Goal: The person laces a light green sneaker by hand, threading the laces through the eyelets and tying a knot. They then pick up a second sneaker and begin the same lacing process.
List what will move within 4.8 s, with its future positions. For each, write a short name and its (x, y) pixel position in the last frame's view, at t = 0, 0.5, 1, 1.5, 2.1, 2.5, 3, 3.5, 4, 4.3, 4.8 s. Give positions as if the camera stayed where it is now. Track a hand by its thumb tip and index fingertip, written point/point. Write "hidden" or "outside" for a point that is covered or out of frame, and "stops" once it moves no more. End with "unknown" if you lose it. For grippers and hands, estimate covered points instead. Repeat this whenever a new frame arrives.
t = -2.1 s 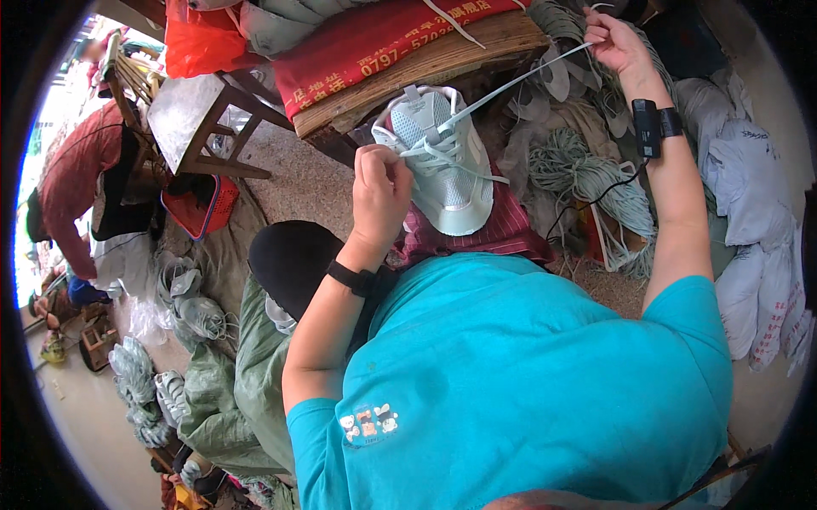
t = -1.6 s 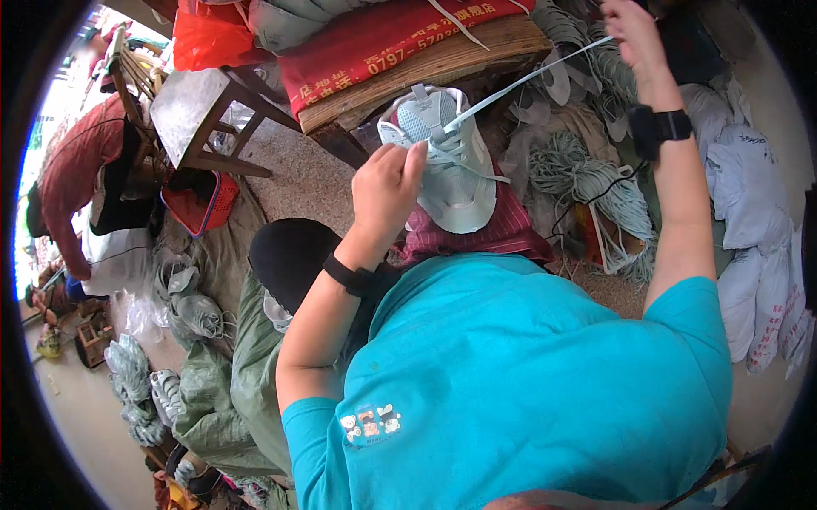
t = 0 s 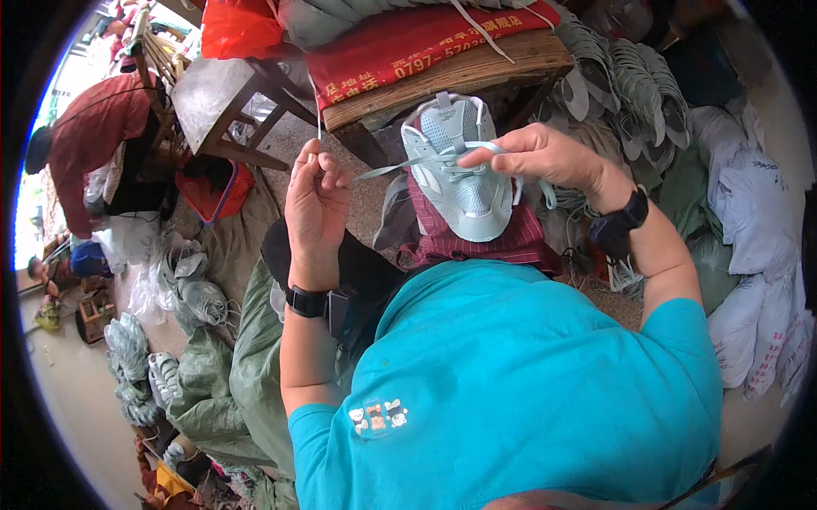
light green shoelace: (452, 154) (455, 152) (473, 142) (462, 150) (457, 155) (465, 153) (462, 152) (460, 158) (441, 151) (463, 143) (458, 140)
left hand: (310, 157)/(319, 140) (263, 186)/(266, 169) (232, 215)/(225, 206) (331, 158)/(336, 153) (418, 156)/(417, 160) (426, 152)/(420, 151) (423, 152)/(428, 134) (432, 143)/(423, 145) (402, 58)/(415, 75) (430, 117)/(446, 107) (338, 123)/(359, 126)
right hand: (488, 163)/(467, 159) (525, 100)/(510, 112) (620, 105)/(612, 93) (548, 113)/(540, 101) (492, 134)/(497, 136) (498, 132)/(496, 124) (503, 129)/(487, 117) (477, 130)/(483, 125) (436, 127)/(433, 140) (419, 68)/(412, 82) (518, 76)/(510, 65)

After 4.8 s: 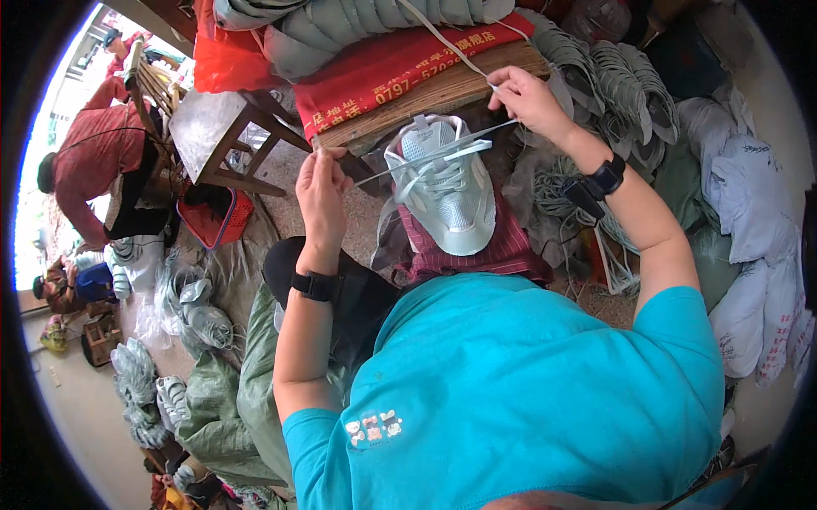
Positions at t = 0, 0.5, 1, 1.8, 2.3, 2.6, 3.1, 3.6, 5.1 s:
light green shoelace: (439, 159) (438, 166) (437, 169) (440, 164) (442, 161) (431, 167) (436, 173) (450, 172) hidden
left hand: (325, 151)/(345, 152) (377, 163)/(389, 171) (390, 172)/(393, 185) (397, 170)/(393, 161) (408, 124)/(412, 132) (385, 167)/(379, 164) (409, 208)/(402, 209) (387, 252)/(371, 251) (393, 170)/(368, 141)
right hand: (494, 91)/(485, 81) (477, 137)/(474, 133) (464, 138)/(459, 127) (457, 139)/(464, 140) (428, 91)/(437, 91) (446, 145)/(449, 133) (480, 161)/(483, 160) (486, 153)/(485, 150) (480, 140)/(460, 142)

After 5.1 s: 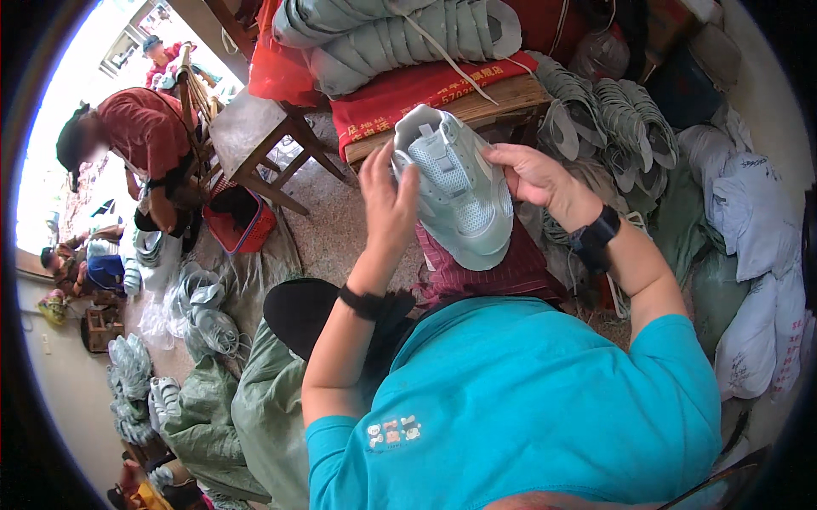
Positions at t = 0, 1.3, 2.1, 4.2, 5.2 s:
light green shoelace: hidden hidden (585, 214) (469, 189) (468, 193)
left hand: (412, 170)/(393, 146) (409, 167)/(395, 154) (426, 175)/(408, 143) (461, 211)/(457, 190) (465, 212)/(451, 194)
right hand: (487, 152)/(470, 156) (586, 229)/(591, 219) (578, 213)/(578, 215) (479, 190)/(482, 182) (470, 193)/(472, 186)

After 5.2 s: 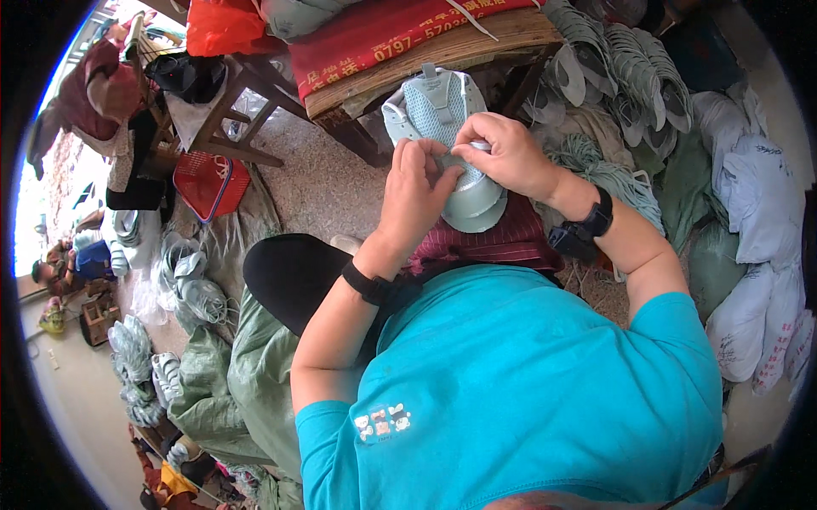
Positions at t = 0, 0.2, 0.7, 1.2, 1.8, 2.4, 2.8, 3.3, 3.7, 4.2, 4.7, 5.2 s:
light green shoelace: (461, 149) (461, 147) (433, 147) (442, 149) (478, 146) (460, 145) (452, 147) (454, 146) (443, 143) (463, 135) (453, 133) (447, 134)
left hand: (456, 172)/(439, 150) (455, 171)/(441, 153) (263, 172)/(257, 168) (200, 232)/(199, 222) (427, 161)/(437, 179) (429, 161)/(416, 156) (412, 167)/(413, 147) (420, 150)/(407, 146) (415, 113)/(416, 127) (444, 123)/(445, 118) (422, 109)/(424, 105) (418, 86)/(420, 87)
right hand: (462, 150)/(466, 141) (461, 147)/(461, 139) (480, 146)/(482, 142) (556, 145)/(558, 144) (643, 181)/(641, 179) (503, 136)/(492, 135) (481, 134)/(479, 147) (473, 140)/(482, 149) (468, 137)/(456, 111) (482, 140)/(477, 117) (451, 75)/(454, 91) (424, 98)/(410, 86)

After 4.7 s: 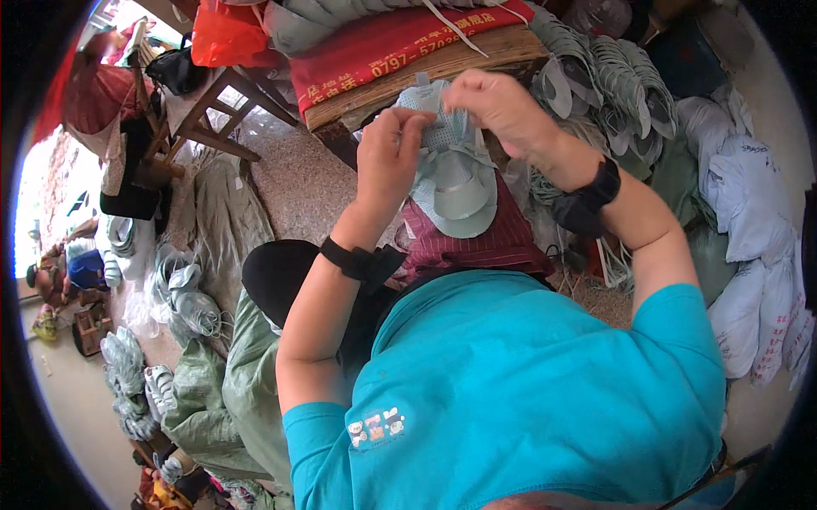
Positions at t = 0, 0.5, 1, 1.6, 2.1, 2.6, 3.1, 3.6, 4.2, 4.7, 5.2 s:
light green shoelace: (448, 144) (442, 146) (423, 127) (489, 97) (439, 78) (400, 134) (394, 148) (391, 150) (395, 150) (442, 141) (443, 144)
left hand: (419, 122)/(421, 118) (416, 100)/(417, 101) (378, 92)/(413, 92) (469, 143)/(459, 203) (368, 47)/(409, 74) (232, 144)/(238, 135) (227, 165)/(238, 148) (212, 171)/(221, 154) (222, 174)/(226, 164) (191, 192)/(196, 190) (199, 201)/(208, 194)
right hand: (447, 89)/(449, 104) (422, 111)/(407, 99) outside outside (404, 144)/(402, 134) (464, 54)/(457, 68) (466, 157)/(462, 146) (465, 154)/(458, 142) (465, 159)/(454, 146) (571, 28)/(565, 39) (658, 81)/(652, 71)

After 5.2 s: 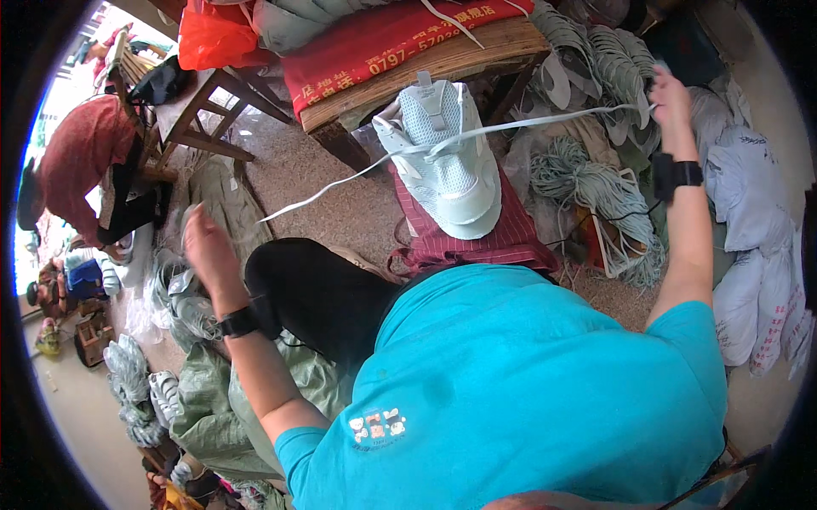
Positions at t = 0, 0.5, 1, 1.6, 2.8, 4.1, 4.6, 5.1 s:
light green sneaker upper: (442, 153) (442, 153) (442, 153) (438, 153) (442, 149) (444, 145) (444, 143) (458, 155)
light green shoelace: (443, 143) (441, 149) (439, 150) (439, 149) (448, 149) (446, 161) (453, 121) (452, 83)
left hand: (194, 212)/(202, 204) (400, 160)/(404, 164) (384, 169)/(395, 158) (396, 159)/(404, 168) (418, 151)/(405, 156) (409, 174)/(404, 165) (404, 148)/(396, 140) (428, 87)/(448, 94)
right hand: (657, 72)/(651, 62) (475, 132)/(471, 137) (475, 137)/(480, 147) (472, 133)/(484, 142) (465, 135)/(471, 126) unknown

